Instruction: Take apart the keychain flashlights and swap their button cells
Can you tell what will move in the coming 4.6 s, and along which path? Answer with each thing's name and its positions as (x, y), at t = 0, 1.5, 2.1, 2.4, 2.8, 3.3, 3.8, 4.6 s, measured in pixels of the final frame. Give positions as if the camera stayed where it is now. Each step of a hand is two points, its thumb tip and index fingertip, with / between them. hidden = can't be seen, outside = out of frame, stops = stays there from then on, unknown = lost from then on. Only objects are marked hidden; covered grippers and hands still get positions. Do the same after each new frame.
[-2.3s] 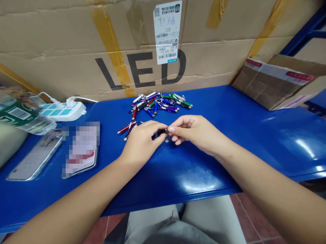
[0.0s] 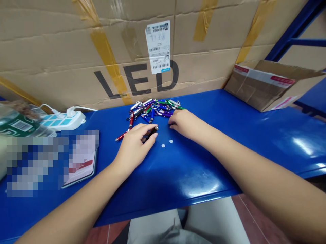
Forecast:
black keychain flashlight: (150, 133) (156, 132) (154, 132) (153, 130) (152, 133) (147, 137) (149, 136) (154, 141)
metal end cap with ring: hidden (173, 224) hidden hidden hidden hidden (179, 136) (166, 135)
left hand: (156, 134)/(159, 127) (160, 135)/(162, 127) (161, 136)/(163, 128) (159, 134)/(162, 127) (159, 135)/(162, 129) (154, 135)/(157, 130) (156, 138)/(158, 131) (162, 140)/(163, 136)
right hand: (171, 125)/(170, 127) (183, 243)/(180, 235) (197, 222)/(195, 223) unknown

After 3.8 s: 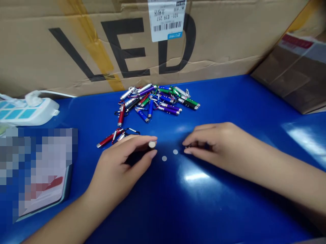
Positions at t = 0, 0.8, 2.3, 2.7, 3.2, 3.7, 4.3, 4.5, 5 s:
black keychain flashlight: (143, 149) (150, 157) (160, 160) (163, 151) (149, 140) (155, 151) (150, 153) (150, 153) (144, 149)
black carabiner clip: hidden hidden hidden hidden (204, 129) (172, 148) (171, 160) (171, 159) (174, 155)
metal end cap with ring: (186, 147) (169, 149) (170, 155) (176, 147) (158, 132) (168, 143) (158, 138) (158, 138) (153, 138)
left hand: (153, 152)/(157, 141) (162, 157)/(164, 150) (162, 163)/(170, 163) (158, 152)/(164, 153) (152, 141)/(151, 147) (164, 155)/(161, 151) (164, 153)/(152, 172) (163, 152)/(151, 174) (159, 152)/(148, 166)
right hand: (185, 149)/(183, 150) (173, 153)/(169, 155) (170, 152)/(182, 169) (172, 146)/(186, 168) (207, 133)/(207, 125) (180, 149)/(177, 148) (169, 170)/(164, 164) (168, 170)/(164, 165) (173, 167)/(170, 166)

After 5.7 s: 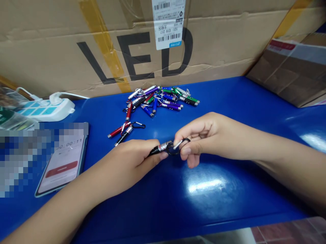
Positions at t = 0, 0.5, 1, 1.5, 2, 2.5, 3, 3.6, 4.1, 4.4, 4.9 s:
black keychain flashlight: (159, 148) (162, 159) (160, 159) (140, 137) (120, 128) hidden hidden (122, 135) stops
black carabiner clip: (179, 146) (183, 161) (179, 154) (158, 134) (134, 119) hidden hidden (136, 119) stops
metal end cap with ring: (170, 144) (172, 159) (170, 159) (149, 136) hidden hidden hidden hidden hidden hidden hidden
blue keychain flashlight: (147, 110) (147, 110) (147, 110) (147, 110) (147, 110) (150, 109) (154, 107) (171, 131) (169, 131) (170, 132) (178, 138)
left hand: (164, 154)/(159, 163) (160, 158)/(148, 162) (162, 164)/(150, 170) (145, 138)/(138, 139) (125, 129)/(125, 126) (159, 111)/(156, 108) (148, 106)/(144, 104) (165, 137)/(166, 127) (171, 139)/(165, 130) (171, 133)/(156, 143) (175, 138)/(159, 153)
right hand: (180, 152)/(176, 152) (184, 168)/(181, 167) (182, 160)/(175, 156) (177, 136)/(172, 135) (185, 126)/(180, 125) (184, 124)/(180, 124) (182, 126)/(173, 108) (181, 132)/(181, 138) (179, 128)/(186, 139) (180, 131)/(190, 139) (178, 149)/(189, 141)

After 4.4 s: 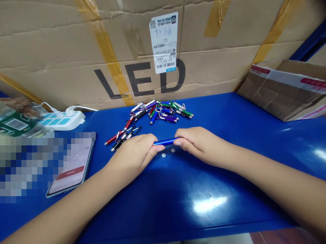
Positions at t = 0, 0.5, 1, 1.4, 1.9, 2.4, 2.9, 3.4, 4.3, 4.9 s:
blue keychain flashlight: (164, 142) (170, 147) (170, 151) (168, 153) (167, 151) (168, 161) (168, 147) (161, 140) (154, 144) (156, 144)
metal end cap with ring: hidden hidden hidden hidden hidden hidden hidden (171, 138) (171, 143) (170, 145)
left hand: (164, 143)/(153, 152) (167, 147)/(155, 160) (171, 157)/(161, 156) (174, 160)/(160, 159) (174, 156)/(164, 155) (173, 164)/(166, 173) (168, 146)/(165, 160) (164, 142)/(163, 148) (155, 146)/(155, 144) (165, 150)/(164, 145)
right hand: (172, 141)/(182, 148) (169, 156)/(181, 151) (161, 153)/(178, 155) (165, 158)/(177, 158) (166, 153)/(178, 155) (168, 167)/(180, 158) (172, 149)/(181, 148) (169, 134)/(179, 144) (168, 139)/(179, 145) (166, 154)/(177, 148)

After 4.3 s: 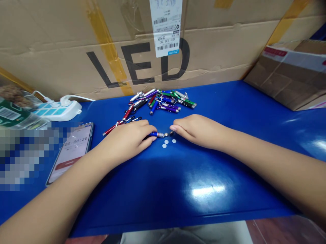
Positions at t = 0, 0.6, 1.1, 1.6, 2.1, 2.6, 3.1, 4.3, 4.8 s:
blue keychain flashlight: (154, 135) (157, 134) (160, 139) (156, 132) (160, 137) (162, 139) (157, 129) (157, 128) (164, 130)
blue carabiner clip: hidden (177, 135) (175, 134) (173, 130) (175, 123) (173, 129) (173, 124) (170, 126) (169, 122)
left hand: (155, 137)/(156, 135) (166, 140)/(165, 135) (163, 139)/(165, 136) (159, 135)/(159, 133) (166, 139)/(166, 143) (167, 139)/(167, 141) (166, 130)/(165, 133) (165, 130)/(163, 132) (160, 133)/(160, 131)
right hand: (169, 129)/(180, 136) (167, 144)/(178, 139) (172, 140)/(177, 140) (174, 127)/(169, 123) (173, 129)/(167, 119) (171, 126)/(168, 120) (173, 124)/(167, 114) (172, 129)/(176, 125) (171, 127)/(174, 130)

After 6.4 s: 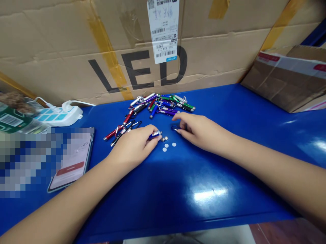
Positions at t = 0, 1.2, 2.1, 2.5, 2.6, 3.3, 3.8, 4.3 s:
blue keychain flashlight: (154, 135) (155, 131) (152, 128) (149, 123) (149, 124) (147, 139) (147, 140) hidden
blue keychain flashlight: (154, 111) (154, 111) (154, 111) (154, 111) (154, 111) (154, 111) (160, 116) (169, 122)
blue carabiner clip: (176, 127) (168, 132) (169, 131) (173, 127) (178, 131) (176, 134) (180, 134) (180, 134)
left hand: (160, 136)/(158, 137) (161, 132)/(157, 134) (165, 128)/(160, 134) (159, 124)/(155, 128) (156, 126)/(153, 129) (155, 142)/(151, 140) (156, 114)/(150, 117) (161, 129)/(161, 120)
right hand: (178, 129)/(173, 124) (172, 133)/(173, 136) (170, 133)/(168, 137) (176, 130)/(172, 125) (179, 132)/(175, 129) (178, 131)/(174, 126) (185, 115)/(180, 112) (179, 123)/(170, 118)

